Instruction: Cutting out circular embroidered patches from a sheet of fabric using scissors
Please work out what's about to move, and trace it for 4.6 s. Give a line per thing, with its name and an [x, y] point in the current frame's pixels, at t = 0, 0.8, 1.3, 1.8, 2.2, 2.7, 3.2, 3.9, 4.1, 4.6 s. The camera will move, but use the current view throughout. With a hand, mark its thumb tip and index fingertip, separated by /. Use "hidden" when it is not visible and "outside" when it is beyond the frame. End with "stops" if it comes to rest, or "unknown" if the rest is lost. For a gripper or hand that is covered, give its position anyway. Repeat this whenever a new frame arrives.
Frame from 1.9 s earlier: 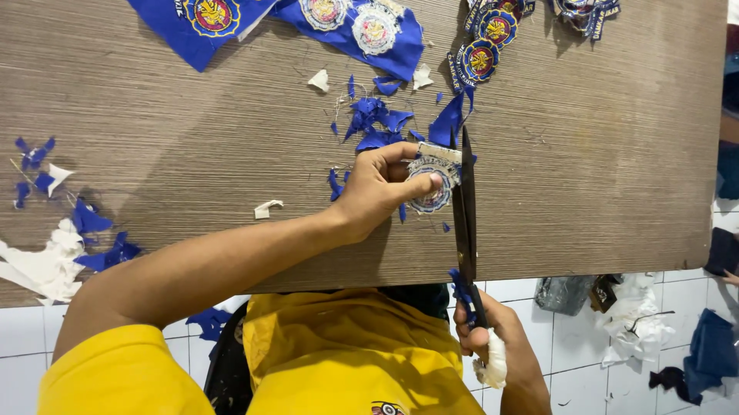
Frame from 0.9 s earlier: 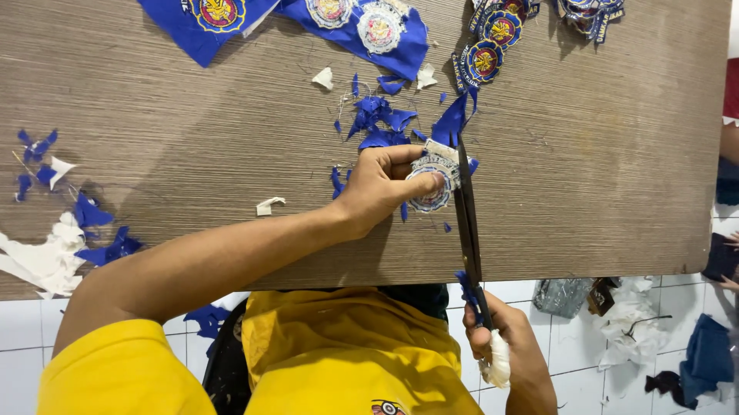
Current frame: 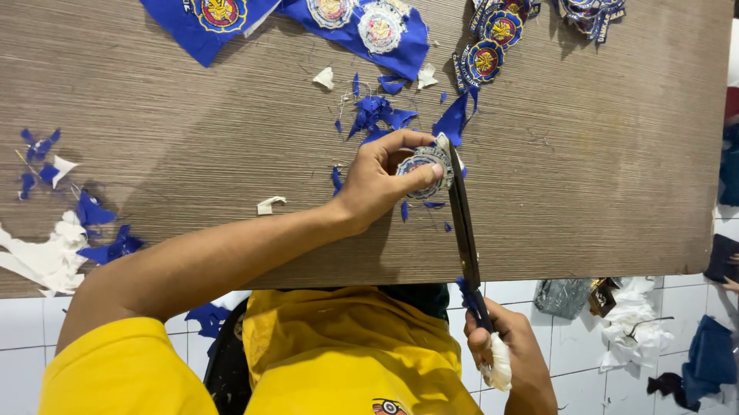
large black scissors: [469, 261] [475, 272] [478, 264] [475, 259] [478, 259] [481, 263] [485, 266] [482, 280] [477, 274] [472, 254]
left hand: [438, 172]/[436, 144] [432, 153]/[428, 137] [445, 188]/[430, 146] [447, 191]/[430, 150] [446, 194]/[432, 150] [443, 199]/[437, 152] [443, 169]/[434, 160] [439, 167]/[432, 143] [445, 178]/[438, 147] [446, 185]/[435, 151]
right hand: [467, 324]/[472, 333] [501, 352]/[467, 334] [477, 331]/[478, 327] [483, 314]/[475, 322] [485, 333]/[484, 328] [483, 335]/[492, 331] [483, 313]/[480, 321] [524, 351]/[489, 345] [517, 350]/[481, 340] [470, 301]/[469, 309]

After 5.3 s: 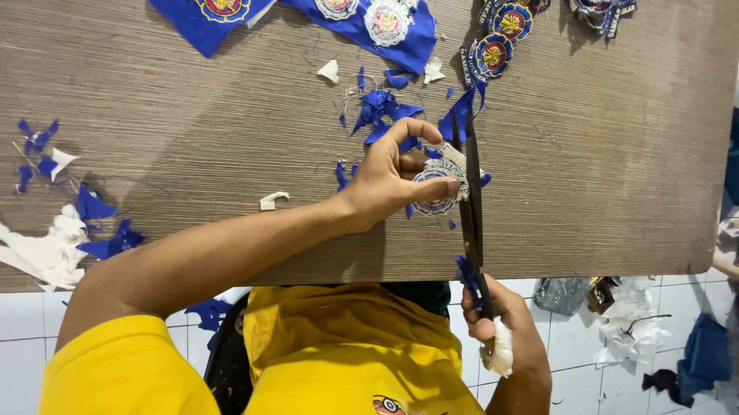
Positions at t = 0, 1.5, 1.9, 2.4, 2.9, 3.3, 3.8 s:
large black scissors: [473, 247] [580, 177] [582, 162] [545, 195] [465, 246] [459, 239] [458, 235]
round embroidered DAMKAR patch: [440, 183] [450, 218] [449, 220] [432, 192] stops
left hand: [455, 186]/[437, 145] [457, 211]/[465, 191] [464, 212]/[471, 193] [445, 179]/[456, 153] [449, 166]/[449, 165] stops
right hand: [465, 298]/[467, 300] [476, 227]/[503, 229] [480, 204]/[501, 212] [504, 270]/[493, 248] [451, 305]/[457, 304] stops

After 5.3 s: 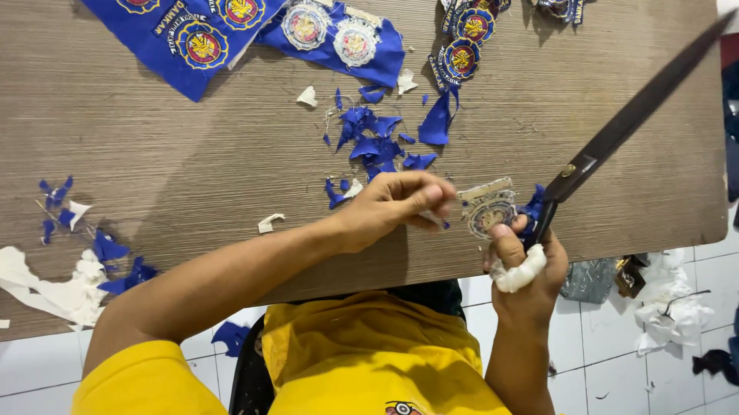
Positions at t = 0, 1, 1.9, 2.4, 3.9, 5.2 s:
large black scissors: [573, 171] [502, 238] [469, 254] [460, 248] [454, 254] [450, 258]
round embroidered DAMKAR patch: [490, 211] [459, 148] [451, 151] [446, 167] [439, 174] [450, 167]
left hand: [441, 190]/[455, 191] [427, 177]/[428, 171] [428, 176]/[427, 138] [430, 181]/[392, 162] [439, 192]/[436, 189] [433, 191]/[436, 187]
right hand: [497, 225]/[511, 227] [522, 327]/[475, 294] [474, 301]/[470, 307] [464, 331]/[455, 309] [448, 326]/[450, 318] [451, 325]/[445, 318]

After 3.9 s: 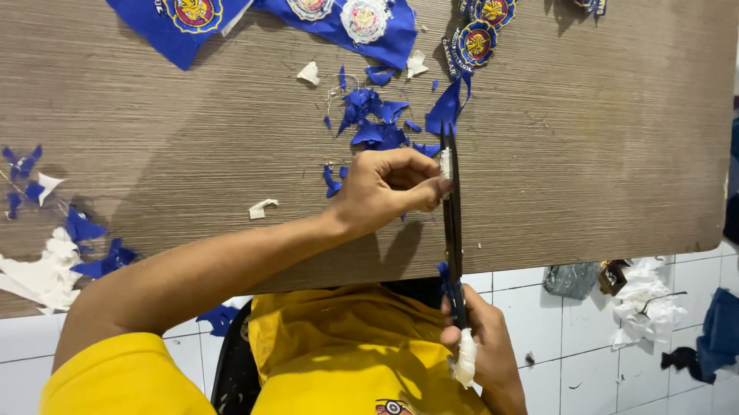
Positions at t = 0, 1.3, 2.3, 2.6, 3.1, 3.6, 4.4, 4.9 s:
large black scissors: [454, 251] [450, 255] [453, 273] [459, 258] [452, 268] [448, 267] [441, 269] [454, 275]
round embroidered DAMKAR patch: [447, 168] [459, 162] [447, 166] [442, 156] [446, 147] [452, 154] [441, 156] [443, 168]
left hand: [446, 187]/[442, 184] [439, 186]/[442, 182] [422, 163]/[412, 163] [436, 164]/[431, 161] [426, 151]/[431, 138] [436, 170]/[439, 139] [421, 164]/[423, 135] [409, 177]/[454, 144]
right hand: [443, 327]/[444, 316] [448, 326]/[439, 317] [490, 360]/[446, 335] [452, 337]/[455, 322] [472, 343]/[451, 333] [450, 335]/[452, 332] [442, 332]/[444, 336] [504, 357]/[456, 345]

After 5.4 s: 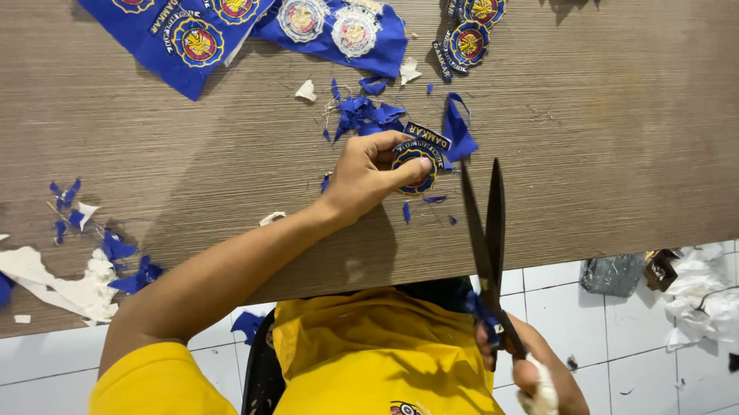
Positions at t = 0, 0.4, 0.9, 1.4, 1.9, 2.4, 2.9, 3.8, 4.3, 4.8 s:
large black scissors: [490, 286] [472, 269] [469, 256] [470, 255] [473, 255] [472, 251] [465, 250] [569, 162] [556, 162] [546, 149]
round embroidered DAMKAR patch: [418, 159] [421, 171] [421, 176] [420, 175] [419, 176] [419, 178] [420, 176] [440, 206] [437, 197] [448, 204]
left hand: [427, 165]/[426, 158] [432, 179]/[433, 170] [433, 182]/[437, 171] [433, 182]/[436, 175] [429, 177]/[431, 181] [429, 175]/[421, 188] [430, 174]/[423, 184] [450, 208]/[454, 193] [444, 202]/[445, 177] [454, 217]/[463, 197]
right hand: [534, 366]/[480, 345] [479, 339]/[471, 325] [471, 325]/[469, 316] [474, 314]/[471, 318] [476, 326]/[480, 320] [468, 321]/[478, 321] [460, 319]/[466, 325] [473, 222]/[497, 221] [471, 218]/[489, 220] [470, 211]/[489, 211]

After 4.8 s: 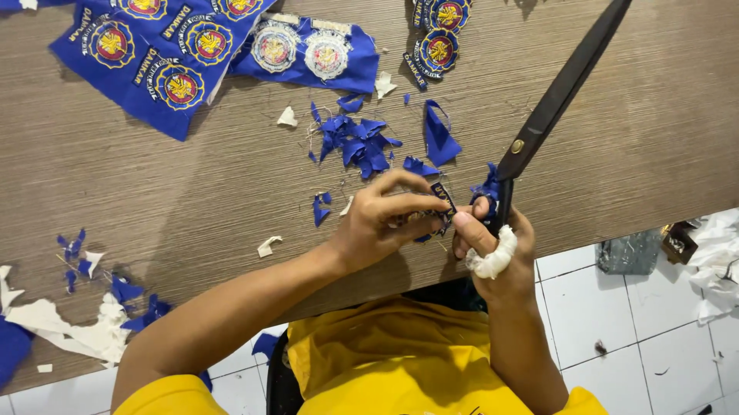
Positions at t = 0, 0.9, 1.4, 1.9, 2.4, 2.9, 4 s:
large black scissors: [522, 145] [509, 155] [481, 246] [441, 277] [435, 267] [509, 204] [564, 168]
round embroidered DAMKAR patch: [433, 211] [451, 215] [403, 190] [388, 170] [394, 173] [427, 197] [449, 220]
left hand: [438, 223]/[444, 204] [439, 219]/[443, 220] [407, 177]/[410, 173] [387, 156]/[387, 156] [390, 163]/[393, 157] [412, 187]/[414, 185] [404, 170]/[403, 171]
right hand: [457, 214]/[476, 212] [447, 225]/[460, 221] [539, 340]/[476, 343] [504, 351]/[459, 348] [451, 333]/[453, 340] [473, 270]/[478, 263] [475, 220]/[494, 228]

